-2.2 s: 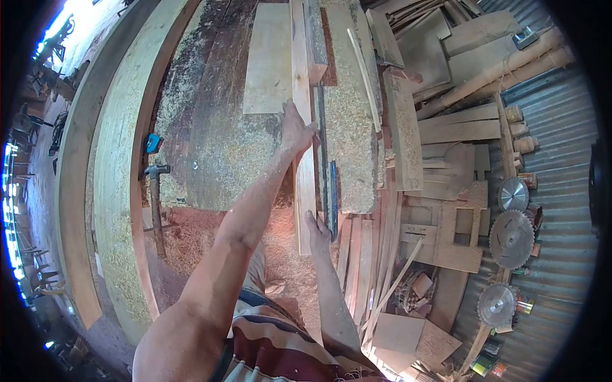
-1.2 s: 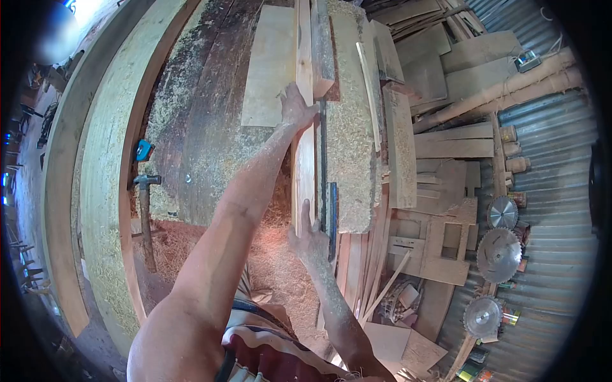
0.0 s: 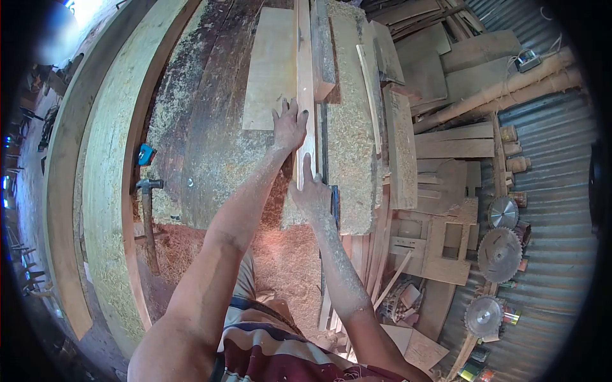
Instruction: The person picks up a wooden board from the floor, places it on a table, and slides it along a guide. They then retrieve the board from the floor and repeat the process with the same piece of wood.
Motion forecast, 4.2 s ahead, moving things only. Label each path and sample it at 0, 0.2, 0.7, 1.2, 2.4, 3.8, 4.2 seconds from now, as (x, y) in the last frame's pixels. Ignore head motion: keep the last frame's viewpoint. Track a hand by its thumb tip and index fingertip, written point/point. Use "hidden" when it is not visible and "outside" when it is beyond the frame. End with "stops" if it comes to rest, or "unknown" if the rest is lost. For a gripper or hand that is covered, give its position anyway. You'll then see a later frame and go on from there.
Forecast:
long pale wooden board: (305, 72) (306, 63) (306, 53) (305, 41) (305, 28) hidden hidden
left hand: (305, 113)/(295, 99) (305, 107)/(293, 92) (305, 91)/(294, 78) (297, 116)/(296, 109) (300, 82)/(293, 82) (229, 376)/(228, 376) (258, 381)/outside
right hand: (294, 183)/(312, 154) (294, 176)/(313, 146) (293, 155)/(312, 126) (302, 131)/(312, 101) (305, 93)/(310, 76) (279, 339)/(274, 329) (278, 358)/(277, 351)

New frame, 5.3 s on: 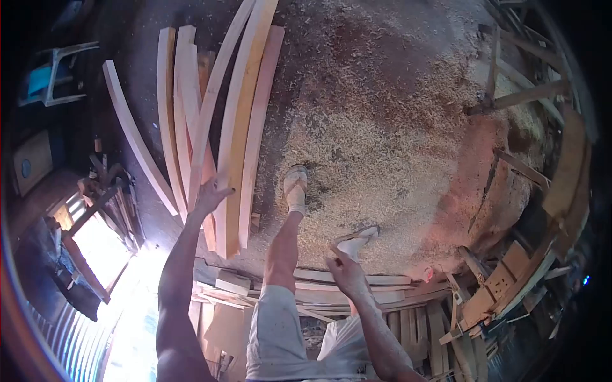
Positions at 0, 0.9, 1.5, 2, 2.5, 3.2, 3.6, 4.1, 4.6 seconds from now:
long pale wooden board: (238, 110) outside (488, 366) (504, 340) (503, 333) (510, 332) (515, 332) (517, 328) (519, 323)
left hand: (230, 191)/(220, 179) (421, 283)/(405, 276) (503, 346)/(490, 342) (508, 328)/(515, 317) (512, 317)/(518, 307) (516, 316)/(523, 308) (518, 313)/(525, 302) (520, 311)/(527, 300) (523, 308)/(529, 297)
right hand: (326, 261)/(335, 248) outside outside (443, 369)/(435, 360) (454, 355)/(449, 346) (458, 348)/(452, 339) (466, 348)/(458, 339) (475, 347)/(468, 338) (477, 340)/(473, 332)

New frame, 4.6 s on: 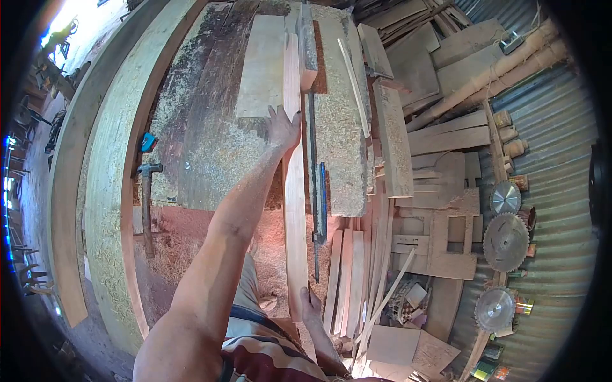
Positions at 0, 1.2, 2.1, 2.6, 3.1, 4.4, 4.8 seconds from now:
long pale wooden board: (294, 167) (275, 119) (275, 96) (294, 96) (276, 89) (267, 66) (271, 54)
left hand: (298, 115)/(278, 107) (300, 102)/(279, 89) (303, 121)/(277, 100) (303, 109)/(281, 94) (304, 96)/(280, 84) (290, 105)/(278, 94) (292, 97)/(281, 86)
right hand: (304, 288)/(302, 283) (301, 243)/(299, 243) (300, 212)/(302, 214) (283, 216)/(306, 202) (284, 216)/(296, 190) (281, 169)/(297, 143) (281, 156)/(296, 130)

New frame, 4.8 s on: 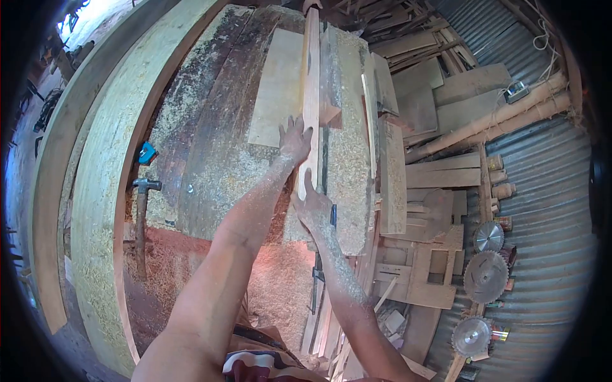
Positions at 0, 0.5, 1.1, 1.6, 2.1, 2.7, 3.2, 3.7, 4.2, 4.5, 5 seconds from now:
long pale wooden board: (312, 91) (314, 88) (315, 80) (317, 75) (321, 51) (329, 51) (324, 43) (319, 39) hidden hidden hidden
left hand: (310, 130)/(299, 116) (310, 116)/(299, 104) (303, 143)/(301, 134) (305, 127)/(301, 123) (306, 108)/(301, 104) (302, 110)/(300, 107) (305, 98)/(301, 95) (248, 283)/(243, 269) outside outside (229, 380)/outside
right hand: (295, 194)/(313, 168) (295, 179)/(313, 154) (306, 169)/(313, 142) (304, 150)/(313, 127) (305, 132)/(314, 114) (310, 118)/(315, 107) (290, 221)/(300, 202) (300, 339)/(302, 324) (275, 357)/(268, 348) (262, 373)/(258, 363) (248, 373)/(250, 366)

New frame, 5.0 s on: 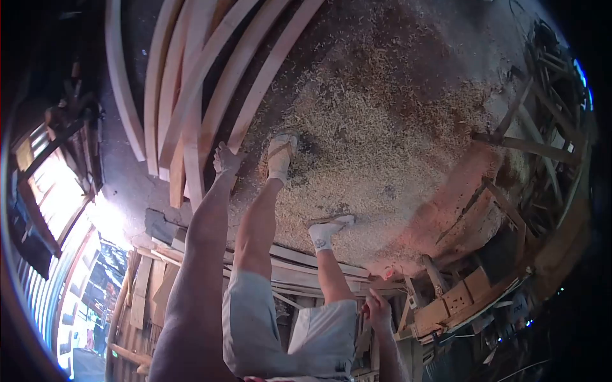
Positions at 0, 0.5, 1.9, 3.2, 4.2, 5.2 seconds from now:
long pale wooden board: (271, 63) (221, 146) (430, 340) (451, 313) (456, 314) (461, 317)
left hand: (241, 154)/(223, 144) (207, 170)/(215, 170) (447, 368)/(438, 358) (457, 335)/(465, 328) (464, 330)/(476, 323) (469, 328)/(480, 321)
right hand: (370, 297)/(370, 289) (350, 288)/(357, 273) outside (417, 361)/(412, 349) (421, 340)/(414, 332) (434, 342)/(421, 332)

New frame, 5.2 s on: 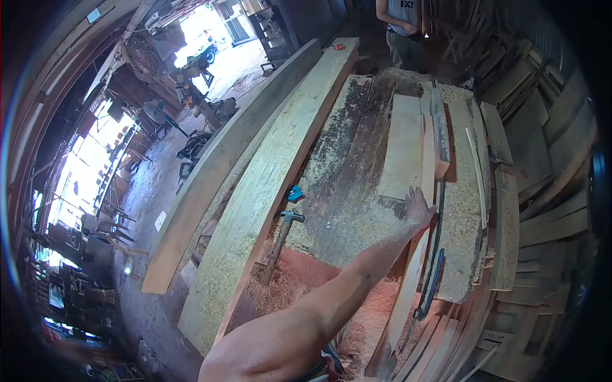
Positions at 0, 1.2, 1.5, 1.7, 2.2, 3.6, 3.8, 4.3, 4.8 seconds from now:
long pale wooden board: (425, 229) (425, 216) (425, 214) (426, 206) (428, 192) (428, 171) (426, 159) (426, 150) (426, 145)
left hand: (434, 207)/(416, 189) (431, 233)/(417, 208) (432, 221)/(415, 198) (434, 215)/(418, 193) (437, 201)/(420, 184) (422, 216)/(415, 204) (424, 210)/(417, 197) (424, 196)/(419, 186) (426, 187)/(419, 178)
right hand: (385, 346)/(389, 348) (402, 312)/(399, 320) (406, 301)/(404, 308) (407, 296)/(405, 304) (404, 288)/(422, 288) (406, 267)/(419, 246) (408, 263)/(425, 242) (410, 249)/(427, 228) (413, 237)/(429, 216)

